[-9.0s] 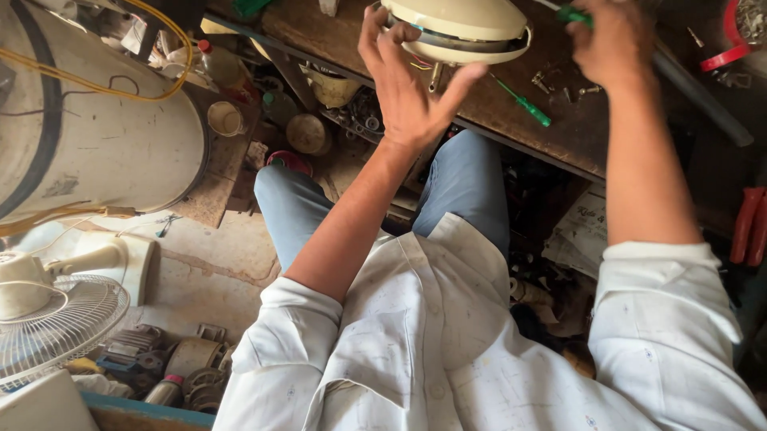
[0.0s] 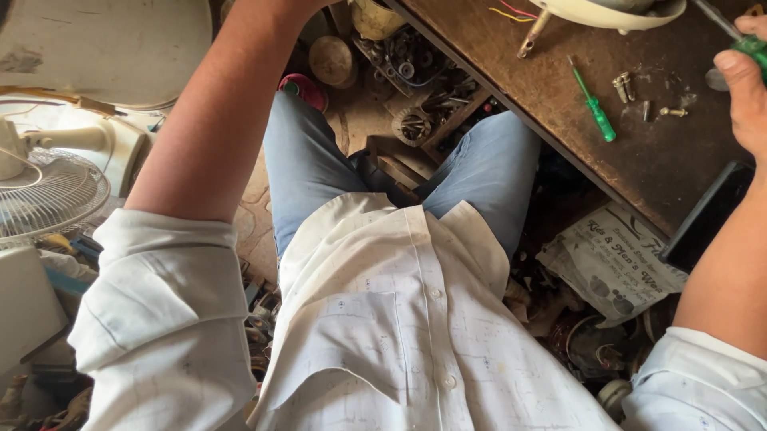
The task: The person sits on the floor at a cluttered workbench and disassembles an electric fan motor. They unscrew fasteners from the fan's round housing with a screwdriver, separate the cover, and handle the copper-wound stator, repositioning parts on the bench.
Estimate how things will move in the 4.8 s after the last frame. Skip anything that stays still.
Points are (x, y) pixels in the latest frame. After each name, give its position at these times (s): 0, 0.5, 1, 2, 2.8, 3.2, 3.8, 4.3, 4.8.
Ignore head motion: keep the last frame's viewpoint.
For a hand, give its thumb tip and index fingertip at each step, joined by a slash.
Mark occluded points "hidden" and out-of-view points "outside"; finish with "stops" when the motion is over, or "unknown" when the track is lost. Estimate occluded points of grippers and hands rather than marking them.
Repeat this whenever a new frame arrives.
fan motor with copper stator and cream housing: (605, 10) (605, 10) (606, 36) outside outside outside (583, 24) (580, 32) (569, 38)
blue metal rotor ring: hidden hidden hidden outside outside outside (594, 28) (585, 37) (578, 36)
green screwdriver with steel shaft: (741, 41) (700, 63) (659, 86) (673, 67) (648, 60) (663, 62) (663, 93) stops
green screwdriver with yellow shaft: hidden hidden (442, 26) outside outside outside outside stops

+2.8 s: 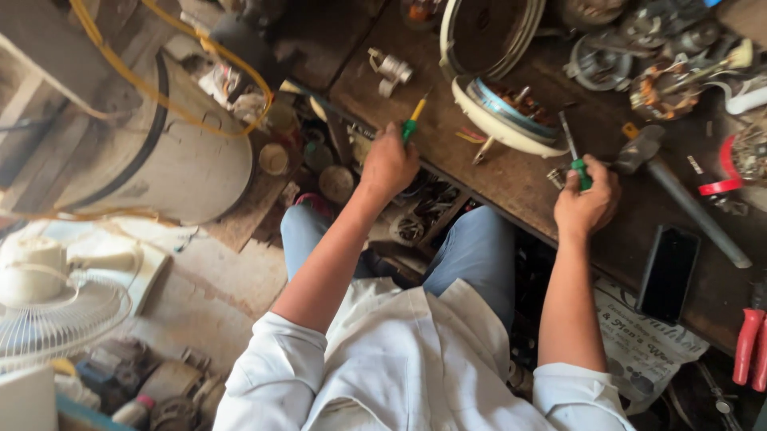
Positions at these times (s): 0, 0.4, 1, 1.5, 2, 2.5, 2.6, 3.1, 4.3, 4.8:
fan motor with copper stator and cream housing: (512, 116) (512, 116) (517, 142) (515, 147) (508, 151) (517, 159) (519, 156) (522, 155) (512, 151) (512, 151)
blue metal rotor ring: (509, 117) (509, 117) (526, 144) (519, 149) (514, 149) (521, 157) (522, 155) (524, 155) (514, 153) (514, 153)
green screwdriver with steel shaft: (576, 162) (576, 160) (584, 179) stops
green screwdriver with yellow shaft: (412, 122) (416, 91) (394, 120) stops
left hand: (409, 145)/(399, 125) (428, 127)/(405, 96) (507, 101)/(492, 83) (481, 109)/(483, 82) (486, 120)/(491, 90) (483, 122)/(492, 106) (484, 121)/(492, 106) (501, 115)/(508, 117) (451, 95)/(443, 97) (187, 288)/(186, 293)
right hand: (571, 174)/(586, 159) (552, 159)/(570, 146) (523, 207)/(531, 203) (505, 210)/(546, 184) (464, 190)/(564, 114) (481, 188)/(561, 130) (498, 182)/(560, 135) (567, 172)/(577, 164) (613, 194)/(624, 185) (585, 169)/(599, 165)

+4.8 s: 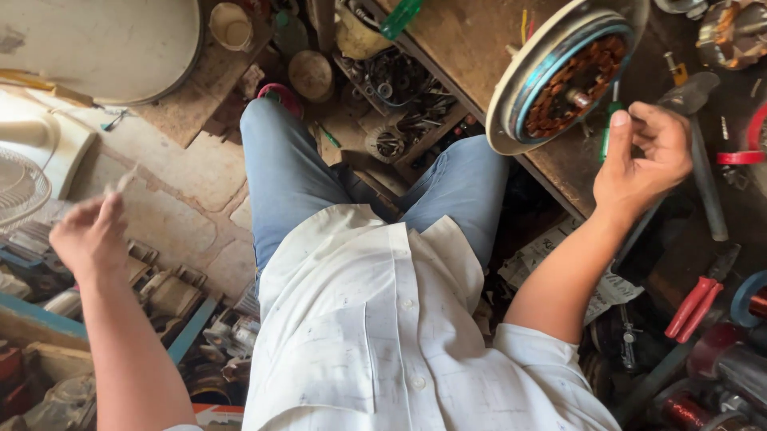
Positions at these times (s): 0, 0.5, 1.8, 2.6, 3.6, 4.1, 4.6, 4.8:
fan motor with copper stator and cream housing: (568, 77) (568, 77) (568, 77) (574, 76) (573, 75) (558, 49) (586, 50) (613, 47)
blue metal rotor ring: (570, 81) (570, 81) (570, 81) (580, 83) (587, 82) (570, 55) (623, 50) (646, 48)
left hand: (117, 186)/(117, 192) (122, 235)/(87, 249) outside (459, 11)/(477, 32) outside unknown
right hand: (620, 115)/(636, 112) (639, 138)/(655, 134) (556, 84)/(588, 70) (561, 106)/(577, 92) (556, 91)/(570, 81) (537, 62)/(556, 55) (542, 75)/(554, 71) (536, 80)/(553, 74)

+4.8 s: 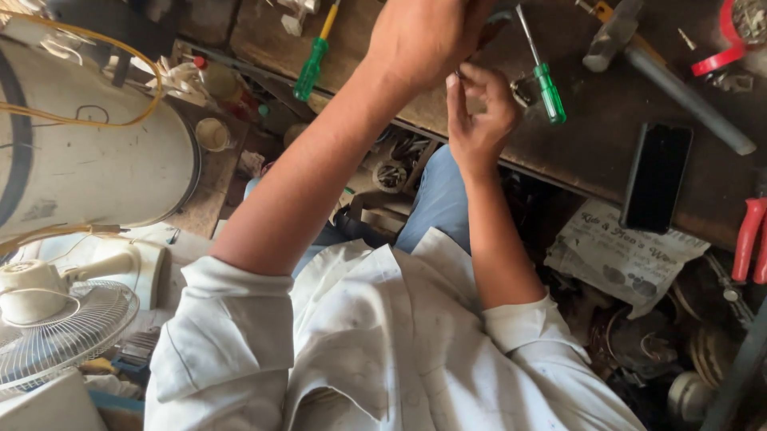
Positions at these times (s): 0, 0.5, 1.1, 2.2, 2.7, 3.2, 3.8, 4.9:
fan motor with copper stator and cream housing: (479, 30) (480, 23) (463, 50) hidden (456, 41) (468, 14) (467, 3) (466, 34)
blue metal rotor ring: (496, 22) (505, 27) hidden (594, 44) (576, 54) (563, 54) stops
left hand: (492, 4)/(483, 0) (496, 9)/outside (530, 24)/(512, 7) unknown
right hand: (452, 79)/(465, 67) (407, 107)/(506, 30) (433, 93)/(505, 25) (562, 100)/outside (559, 96)/outside (466, 63)/(504, 23) (431, 112)/(518, 50) (475, 48)/(474, 35)

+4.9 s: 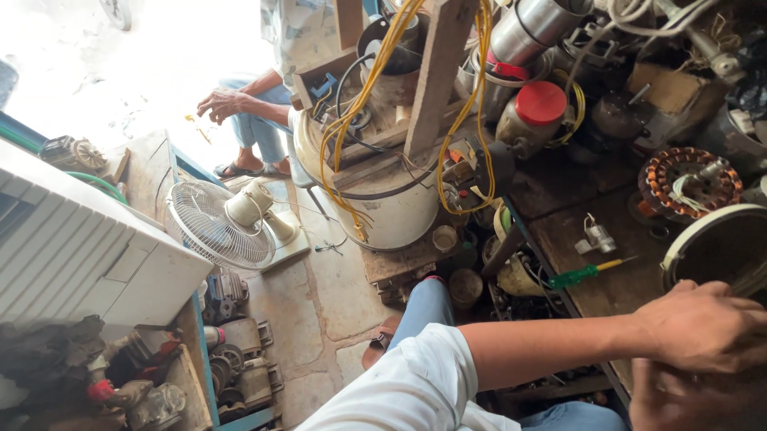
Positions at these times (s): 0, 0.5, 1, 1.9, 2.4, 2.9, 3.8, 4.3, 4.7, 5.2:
fan motor with copper stator and cream housing: (707, 359) (710, 349) (706, 346) (694, 359) (683, 357) (686, 364) (726, 376) (742, 400) (739, 408) (742, 411)
left hand: (759, 361)/outside (764, 355)/(757, 327) (754, 348)/(760, 319) (750, 386)/(760, 349) (747, 403)/(753, 376) (755, 396)/(761, 379) unknown
right hand: (697, 371)/(692, 357) (755, 430)/(679, 392) (735, 407)/(691, 397) (672, 368)/(740, 365) (715, 379)/(726, 366) (722, 378)/(741, 370) outside outside outside outside

